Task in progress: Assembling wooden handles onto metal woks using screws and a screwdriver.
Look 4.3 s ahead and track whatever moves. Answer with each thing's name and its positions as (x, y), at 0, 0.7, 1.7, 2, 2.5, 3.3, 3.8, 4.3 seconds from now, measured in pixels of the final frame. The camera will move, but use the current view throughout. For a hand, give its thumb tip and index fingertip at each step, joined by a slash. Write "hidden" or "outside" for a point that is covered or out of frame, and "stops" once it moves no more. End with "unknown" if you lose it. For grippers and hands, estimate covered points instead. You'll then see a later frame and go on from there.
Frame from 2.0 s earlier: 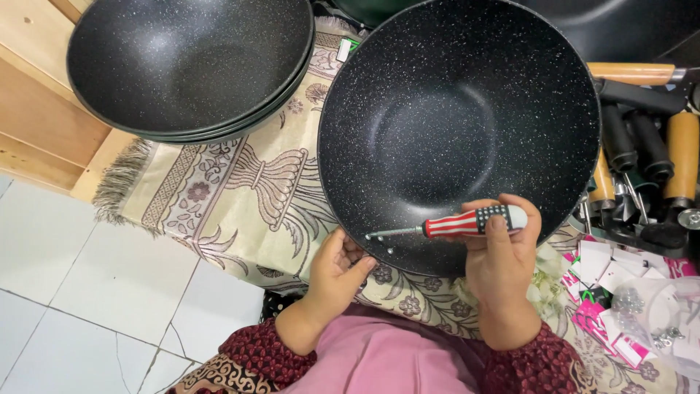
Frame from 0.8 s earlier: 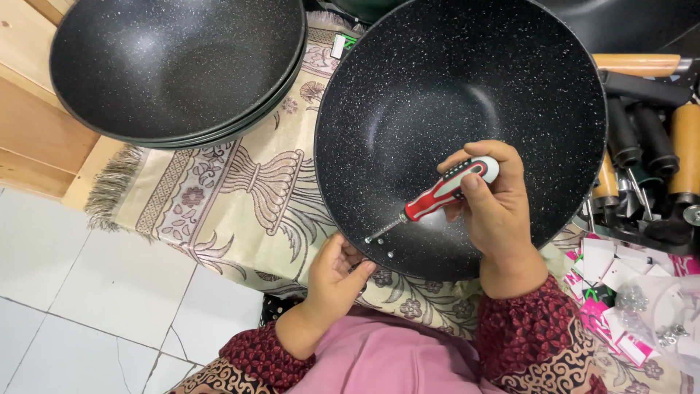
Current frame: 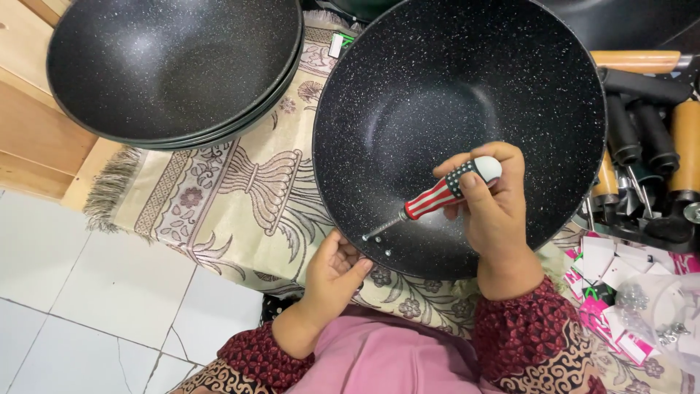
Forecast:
American flag screwdriver: (436, 196) (434, 202) (454, 204) (452, 205) (449, 201) (449, 206) (448, 205) (442, 202)
left hand: (369, 267)/(364, 233) (374, 263)/(362, 232) (371, 260)/(354, 219) (372, 261)/(354, 220) (372, 263)/(354, 220) (370, 259)/(350, 215) stops
right hand: (470, 174)/(482, 154) (460, 192)/(473, 169) (480, 190)/(486, 167) (474, 191)/(479, 167) (460, 181)/(475, 160) (466, 183)/(495, 167) (516, 177)/(486, 149) (460, 183)/(479, 156)

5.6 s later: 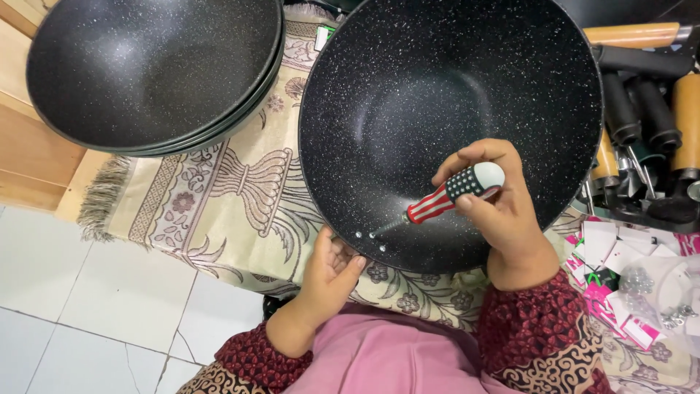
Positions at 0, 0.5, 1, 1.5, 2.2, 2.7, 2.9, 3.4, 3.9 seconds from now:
American flag screwdriver: (437, 202) (456, 197) (445, 202) (442, 196) (452, 201) (466, 207) (459, 204) (460, 204) (454, 210)
right hand: (456, 192)/(462, 154) (498, 179)/(507, 139) (477, 185)/(486, 147) (487, 184)/(473, 135) (455, 176)/(474, 157) (500, 183)/(471, 159) (483, 175)/(467, 153) (478, 166)/(474, 151) (461, 176)/(471, 155)

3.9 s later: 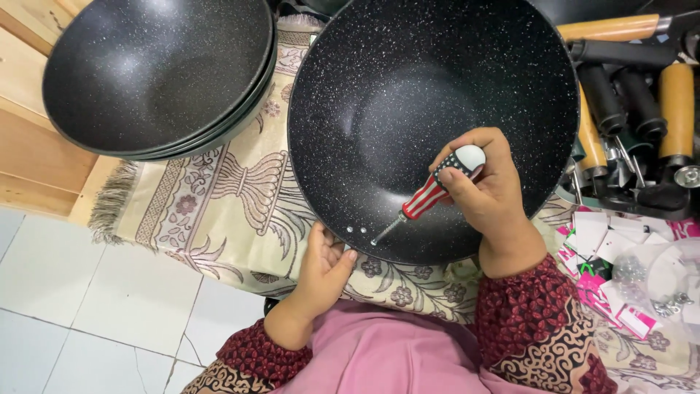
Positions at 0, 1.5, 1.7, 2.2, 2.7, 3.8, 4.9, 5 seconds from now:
black speckled wok: (433, 123) (393, 118) (391, 122) (390, 121) (400, 125) (371, 119) (373, 109) (373, 109)
American flag screwdriver: (428, 195) (532, 233) (534, 229) (582, 211) stops
left hand: (354, 253)/(336, 212) (357, 243)/(338, 213) (362, 249)/(343, 210) (337, 268)/(316, 228) (389, 252)/(417, 225) (428, 201)/(458, 175) (510, 222)/(515, 227) (512, 221)/(519, 220)
right hand: (442, 168)/(452, 148) (523, 254)/(539, 259) (523, 258)/(530, 249) (451, 227)/(440, 199) (513, 196)/(509, 185) (503, 218)/(519, 185) (631, 159)/(637, 143) (651, 135)/(662, 119)

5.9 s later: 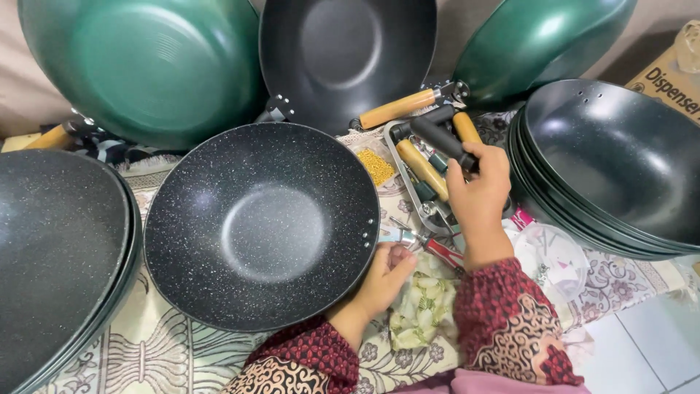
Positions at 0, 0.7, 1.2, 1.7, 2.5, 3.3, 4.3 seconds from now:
black wok handle: (444, 142) (487, 275) (463, 278) (460, 280) (465, 227) (485, 259) (470, 267)
left hand: (415, 259)/(406, 244) (428, 293)/(430, 280) (427, 291)/(426, 261) (434, 292)/(436, 273) (396, 241)/(403, 240) (397, 246)/(408, 234) (404, 249)/(420, 249)
right hand: (454, 161)/(467, 145) (519, 288)/(560, 253) (481, 306)/(522, 275) (441, 295)/(451, 260) (454, 242)/(473, 217) (519, 276)/(534, 247) (489, 294)/(512, 275)

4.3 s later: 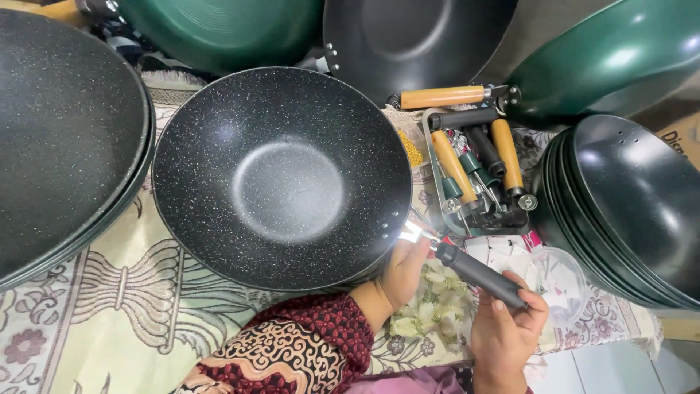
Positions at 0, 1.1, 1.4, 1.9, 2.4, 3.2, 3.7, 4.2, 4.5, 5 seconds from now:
black speckled wok: (282, 180) (280, 183) (280, 182) (285, 180) (288, 182) (336, 195) (407, 184) (403, 134) (365, 135) (329, 156)
black wok handle: (482, 276) (486, 275) (488, 275) (487, 271) (478, 266) (476, 267) (478, 258) (477, 258) (484, 254) (481, 260)
left hand: (425, 242)/(439, 246) (427, 242)/(445, 248) (427, 241)/(446, 249) (426, 240)/(439, 252) (424, 243)/(437, 235) (435, 332)/(438, 316) (571, 298)/(580, 289) (542, 282)/(555, 256) (535, 288)/(538, 277) (531, 292)/(532, 279)
right hand: (496, 306)/(525, 294) (505, 304)/(530, 284) (510, 305)/(534, 283) (511, 298)/(536, 278) (497, 286)/(526, 270) (501, 299)/(528, 268) (505, 338)/(506, 292) (471, 363)/(506, 314) (601, 337)/(585, 326) (492, 195)/(482, 184)

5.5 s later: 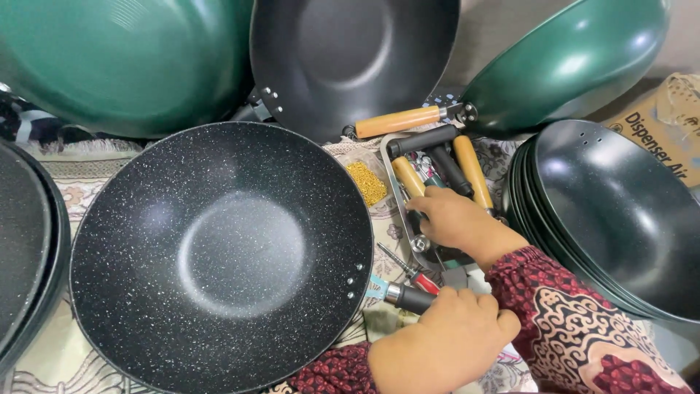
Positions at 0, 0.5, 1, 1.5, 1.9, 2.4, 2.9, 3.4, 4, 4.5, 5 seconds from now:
black speckled wok: (221, 257) (223, 256) (221, 256) (220, 256) (222, 256) (231, 262) (247, 266) (252, 268) stops
black wok handle: (441, 306) (442, 308) (443, 307) (443, 309) (441, 312) (444, 316) (456, 321) stops
eye bolt with green end cap: (416, 221) (419, 219) (425, 222) (449, 209) (547, 264) (640, 380) (553, 361) (525, 346) (520, 346) (518, 344) (509, 337)
left hand: (493, 337)/(493, 324) (496, 336)/(495, 323) (495, 335)/(493, 325) (491, 340)/(494, 326) (496, 340)/(497, 330) (498, 351)/(498, 326) (505, 355)/(505, 327) (507, 357)/(506, 327) (497, 354)/(503, 318) stops
right hand: (430, 225)/(411, 209) (421, 228)/(423, 218) (430, 238)/(432, 229) (447, 219)/(438, 197) (558, 259)/(575, 216) outside (570, 383)/(599, 370) (540, 365)/(560, 358) (539, 358)/(556, 357) (536, 358)/(547, 352) (514, 357)/(534, 340)

